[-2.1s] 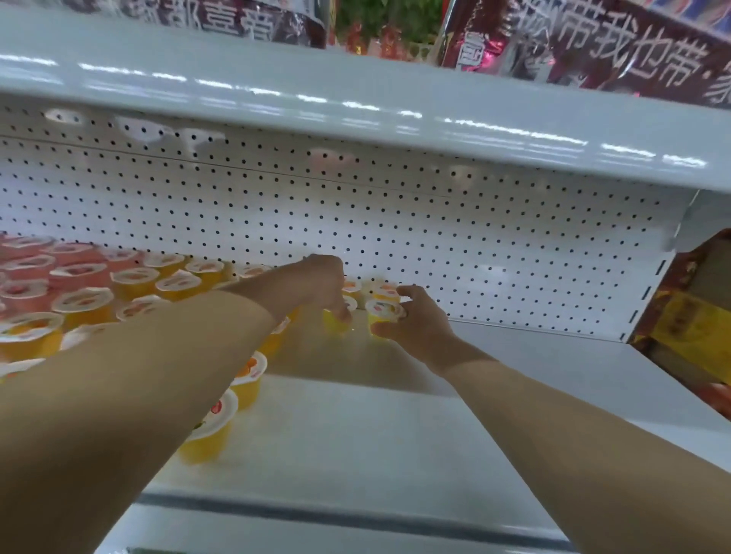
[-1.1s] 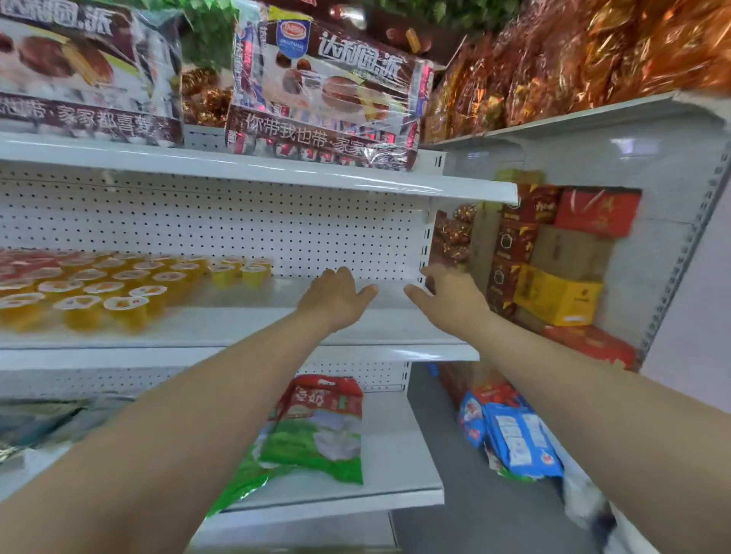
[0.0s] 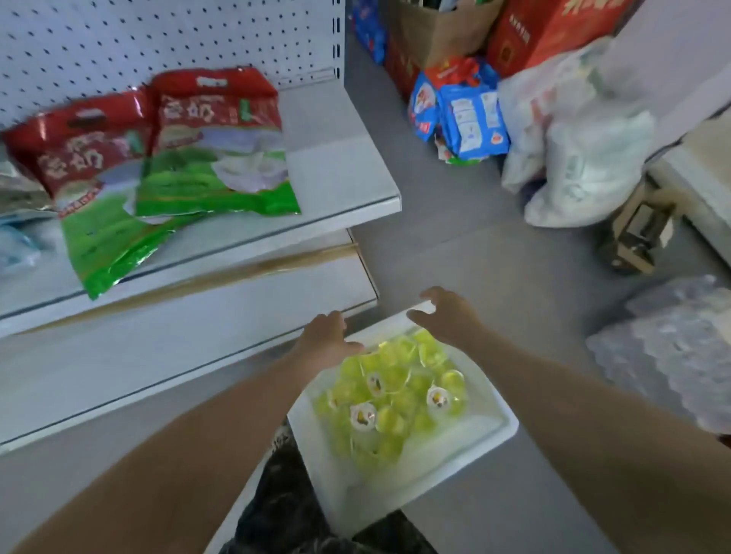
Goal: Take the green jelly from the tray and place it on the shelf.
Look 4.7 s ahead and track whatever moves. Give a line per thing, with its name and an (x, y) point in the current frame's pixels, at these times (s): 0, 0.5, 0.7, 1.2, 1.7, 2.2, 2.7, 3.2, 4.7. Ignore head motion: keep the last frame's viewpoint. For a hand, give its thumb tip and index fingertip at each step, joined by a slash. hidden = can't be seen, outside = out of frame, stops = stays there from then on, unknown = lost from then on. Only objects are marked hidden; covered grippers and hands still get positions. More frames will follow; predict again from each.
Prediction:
green jelly cup: hidden (331, 391) (331, 391) (335, 399) (341, 398) (357, 355) (69, 31) hidden hidden
green jelly cup: (377, 380) (377, 380) (377, 380) (370, 382) (391, 387) (421, 334) outside hidden outside
left hand: (364, 347)/(341, 330) (344, 405)/(323, 382) (346, 410)/(329, 386) (342, 419)/(329, 393) (353, 409)/(333, 394) (373, 334)/(352, 353) outside/(126, 52) unknown
right hand: (409, 314)/(422, 300) (373, 376)/(382, 364) (369, 383)/(378, 369) (365, 389)/(375, 373) (382, 387)/(398, 384) (406, 335)/(428, 324) outside unknown

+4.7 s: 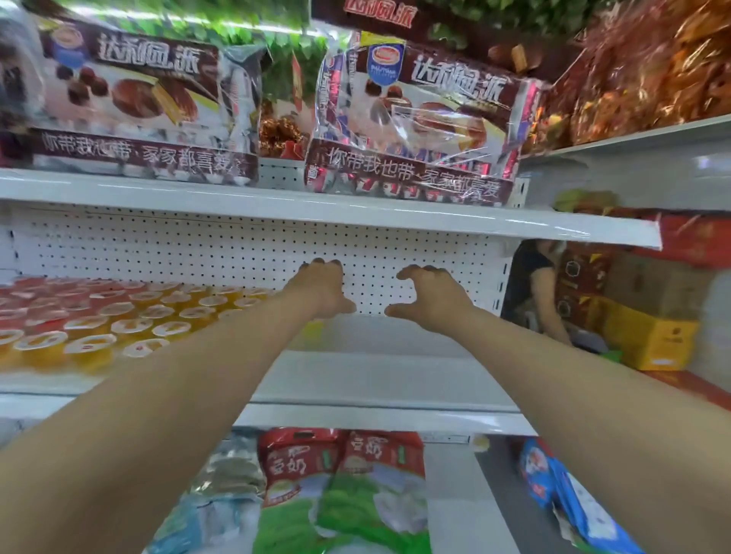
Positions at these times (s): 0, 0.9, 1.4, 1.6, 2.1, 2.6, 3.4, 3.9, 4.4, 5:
green jelly cup: outside outside outside outside outside outside outside outside (468, 482) (308, 334)
green jelly cup: outside outside outside outside outside outside outside outside (537, 434) (361, 318)
left hand: (353, 305)/(336, 277) (542, 519)/(495, 490) outside outside outside outside outside outside (477, 495)/(469, 459) (326, 329)/(309, 318)
right hand: (385, 309)/(401, 273) (617, 511)/(634, 500) outside outside outside outside outside outside (523, 424)/(526, 400) (346, 328)/(360, 306)

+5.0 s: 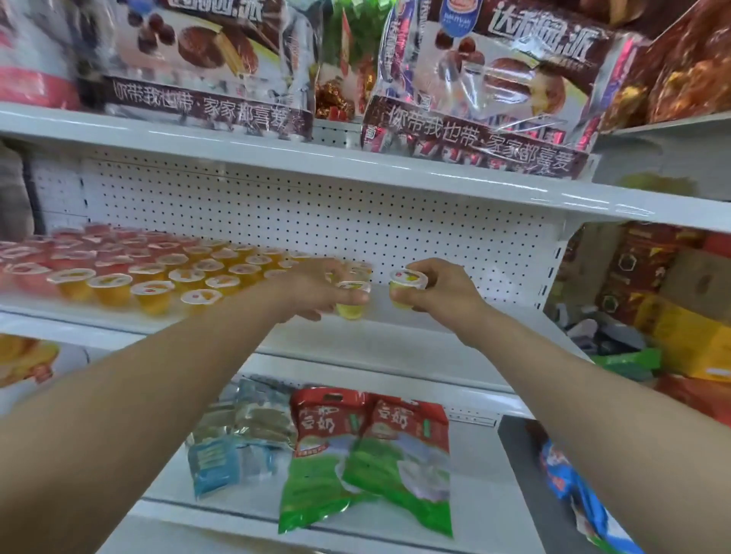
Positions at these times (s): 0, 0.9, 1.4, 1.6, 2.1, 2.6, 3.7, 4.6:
green jelly cup: (352, 297) (313, 301) stops
green jelly cup: (407, 287) (348, 303) stops
left hand: (371, 294)/(354, 282) (325, 304)/(305, 277) (374, 266)/(342, 265) (428, 267)/(385, 281) (564, 425)/(512, 388) outside outside outside
right hand: (391, 295)/(405, 275) (338, 310)/(361, 283) (395, 279)/(414, 266) (452, 277)/(466, 270) (622, 446)/(635, 400) outside outside outside

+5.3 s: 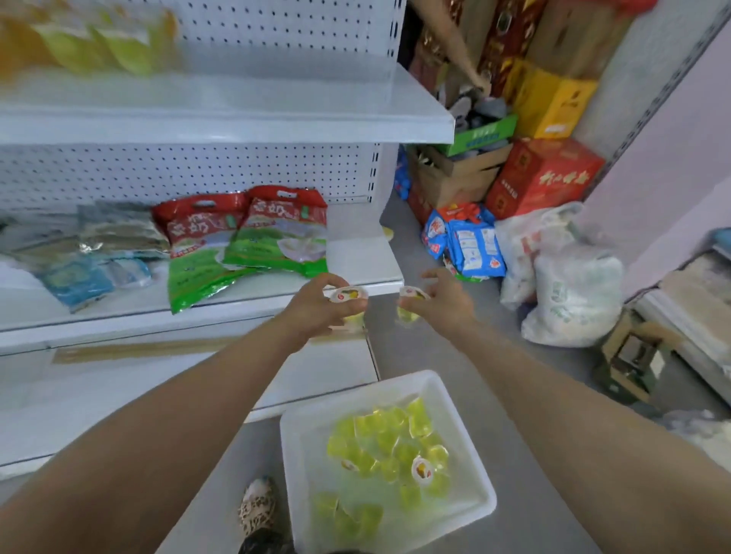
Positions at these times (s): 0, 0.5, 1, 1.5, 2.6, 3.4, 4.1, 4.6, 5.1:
green jelly cup: (348, 304) (203, 122) (50, 59) stops
green jelly cup: (411, 303) (305, 117) (134, 55) (121, 65) stops
green jelly cup: (327, 506) (327, 506) (327, 506) (327, 506) (327, 506) (327, 506) (333, 504) (335, 516) (334, 487)
green jelly cup: (369, 517) (369, 517) (369, 517) (369, 517) (369, 517) (369, 517) (372, 510) (365, 518) (382, 499)
left hand: (367, 302)/(349, 292) (228, 129)/(187, 115) (67, 58)/(18, 13) (70, 60)/(23, 13) (334, 36)/(287, 25) (363, 393)/(341, 382) (343, 516)/(338, 488) (339, 531)/(338, 501) (346, 497)/(335, 476)
right hand: (397, 300)/(420, 278) (271, 108)/(296, 57) (94, 52)/outside (82, 57)/(109, 11) (401, 37)/(424, 31) (401, 375)/(415, 363) (361, 506)/(373, 494) (355, 518)/(369, 502) (367, 488)/(383, 483)

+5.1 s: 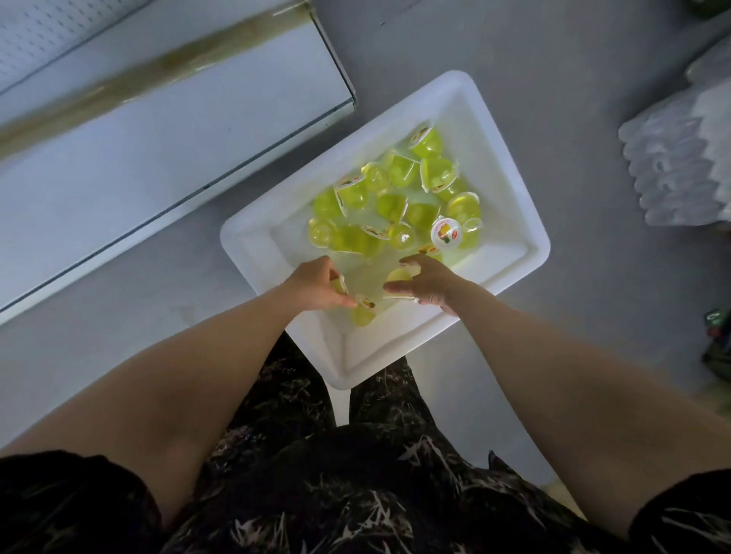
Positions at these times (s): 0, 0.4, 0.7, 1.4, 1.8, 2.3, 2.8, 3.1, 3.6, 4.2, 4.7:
green jelly cup: (338, 284) (323, 232) (221, 141) hidden hidden hidden hidden hidden hidden hidden hidden
green jelly cup: (400, 281) (432, 243) (547, 78) hidden hidden hidden hidden hidden hidden hidden hidden
left hand: (358, 303)/(335, 275) (372, 238)/(338, 221) (330, 65)/(278, 47) unknown
right hand: (382, 288)/(398, 265) (400, 236)/(421, 206) (446, 43)/(459, 42) unknown

